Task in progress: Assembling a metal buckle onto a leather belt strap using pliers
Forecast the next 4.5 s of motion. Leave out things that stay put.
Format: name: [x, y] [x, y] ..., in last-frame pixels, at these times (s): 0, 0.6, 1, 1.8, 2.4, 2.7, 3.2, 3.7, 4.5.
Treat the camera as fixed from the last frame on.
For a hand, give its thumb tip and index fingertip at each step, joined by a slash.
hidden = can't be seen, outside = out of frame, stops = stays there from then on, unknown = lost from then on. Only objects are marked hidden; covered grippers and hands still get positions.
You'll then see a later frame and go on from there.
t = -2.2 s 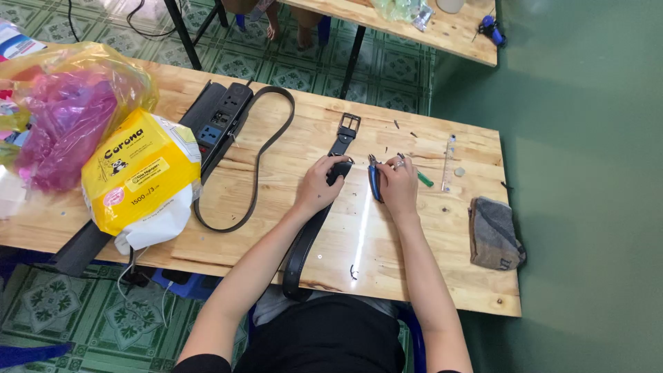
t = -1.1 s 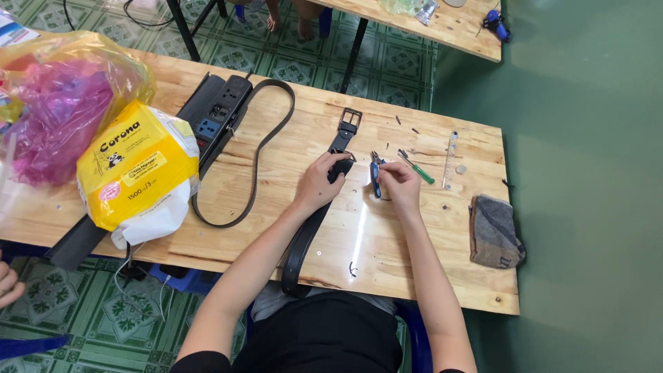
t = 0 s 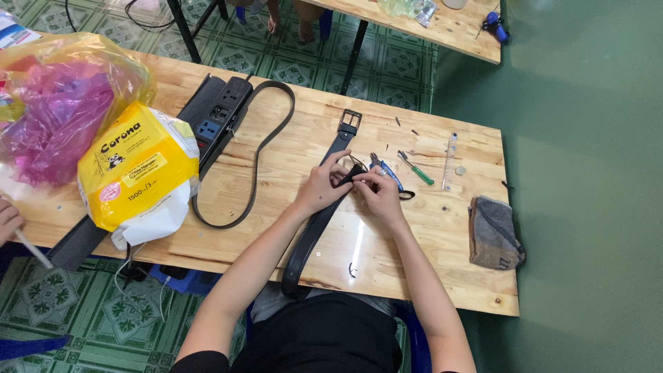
green-handled screwdriver: [417, 170] [417, 170] [417, 170] [417, 170] [417, 170] [417, 170] [416, 169] [377, 179] [365, 186]
left hand: [351, 187]/[351, 154] [351, 189]/[355, 158] [352, 192]/[354, 157] [355, 192]/[355, 181] [354, 186]/[357, 179] [353, 186]/[355, 181] [347, 175]/[352, 170] stops
right hand: [354, 182]/[353, 177] [355, 184]/[355, 177] [357, 184]/[356, 182] [357, 181]/[365, 178] [355, 183]/[365, 177] [361, 178]/[361, 178] [416, 178]/[420, 172] [378, 180]/[372, 174] [370, 181]/[366, 177]

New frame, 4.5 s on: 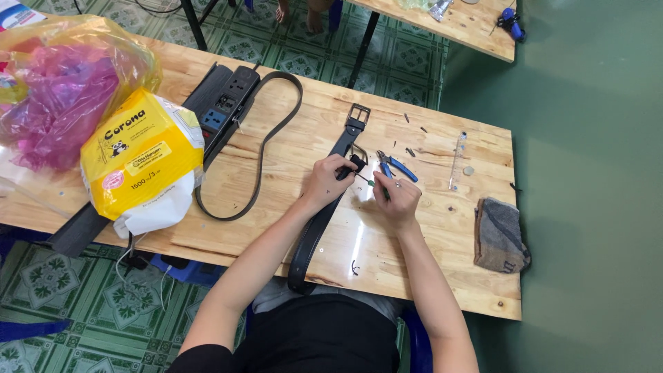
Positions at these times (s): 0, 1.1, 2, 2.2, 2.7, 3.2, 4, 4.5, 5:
right hand: [378, 178]/[374, 174] [366, 187]/[361, 181] [368, 186]/[362, 180] [366, 184]/[363, 176] [362, 188]/[362, 177] [367, 187]/[361, 173] [369, 183]/[363, 171] [369, 183]/[362, 175] [367, 185]/[360, 178]

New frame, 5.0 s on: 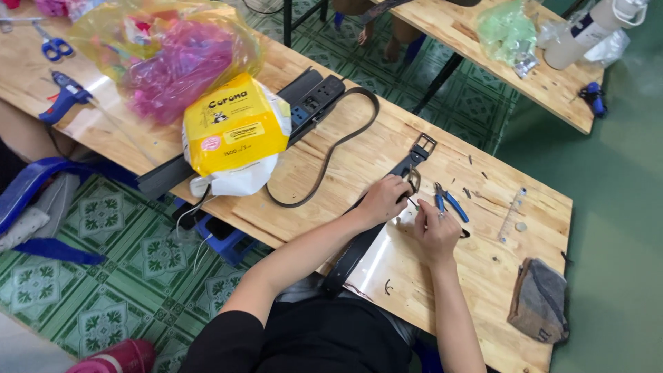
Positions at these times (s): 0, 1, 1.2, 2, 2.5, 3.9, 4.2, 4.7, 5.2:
black leather belt with metal buckle: [363, 240] [363, 239] [364, 240] [358, 238] [361, 232] [355, 226] [357, 232] stops
green-handled screwdriver: [420, 208] [424, 205] [423, 206] [431, 207] [403, 208] [432, 211] [428, 208] stops
left hand: [406, 199]/[407, 196] [407, 196]/[407, 195] [407, 196]/[411, 190] [397, 203]/[400, 180] [166, 86]/[161, 76] [404, 192]/[405, 174] [404, 193]/[413, 176] stops
right hand: [423, 210]/[419, 202] [428, 209]/[423, 199] [426, 206]/[423, 199] [435, 210]/[431, 201] [403, 214]/[397, 202] [428, 212]/[426, 208] stops

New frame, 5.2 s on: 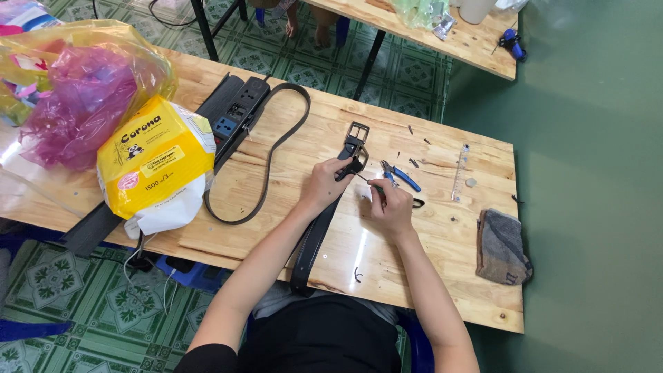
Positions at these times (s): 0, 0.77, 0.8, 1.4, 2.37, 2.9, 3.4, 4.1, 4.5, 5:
black leather belt with metal buckle: [316, 228] [320, 231] [320, 231] [318, 230] [319, 229] [319, 228] [319, 230] [319, 228] [320, 223] [323, 216]
green-handled screwdriver: [373, 184] [370, 186] [370, 186] [372, 184] [371, 184] [372, 184] [372, 185] [376, 183] [423, 169] [406, 182]
left hand: [351, 177]/[353, 159] [349, 178]/[355, 163] [349, 178]/[355, 162] [349, 176]/[354, 161] [349, 178]/[354, 161] [349, 175]/[354, 160] [350, 176]/[354, 162] [354, 179]/[354, 158] [354, 172]/[348, 150] [344, 149]/[348, 157]
right hand: [372, 187]/[369, 185] [368, 187]/[371, 186] [367, 187]/[371, 186] [369, 187]/[378, 187] [369, 186]/[379, 187] [370, 185]/[378, 188] [370, 185]/[379, 192] [373, 183]/[384, 192] [425, 168]/[426, 176] [402, 179]/[406, 177]

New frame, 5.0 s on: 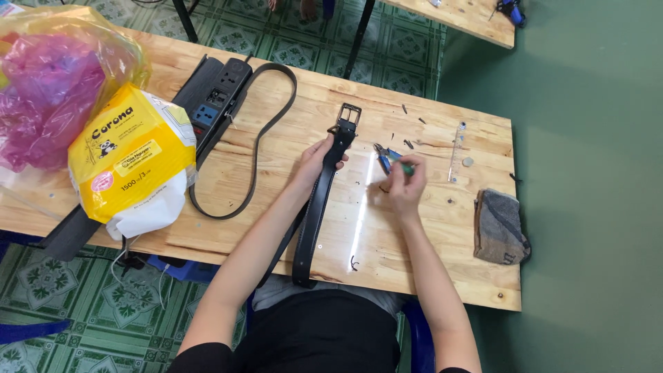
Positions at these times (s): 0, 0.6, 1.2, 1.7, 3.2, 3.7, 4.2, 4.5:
green-handled screwdriver: [402, 166] [374, 169] [370, 171] [373, 173] stops
left hand: [335, 134]/[340, 142] [344, 142]/[345, 150] [348, 145]/[347, 150] [351, 147]/[351, 151] stops
right hand: [397, 162]/[401, 160] [376, 171]/[375, 169] [369, 173]/[363, 164] [372, 174]/[373, 161] [374, 171]/[380, 159] [377, 170]/[382, 159] [375, 175]/[374, 164] [376, 174]/[376, 161]

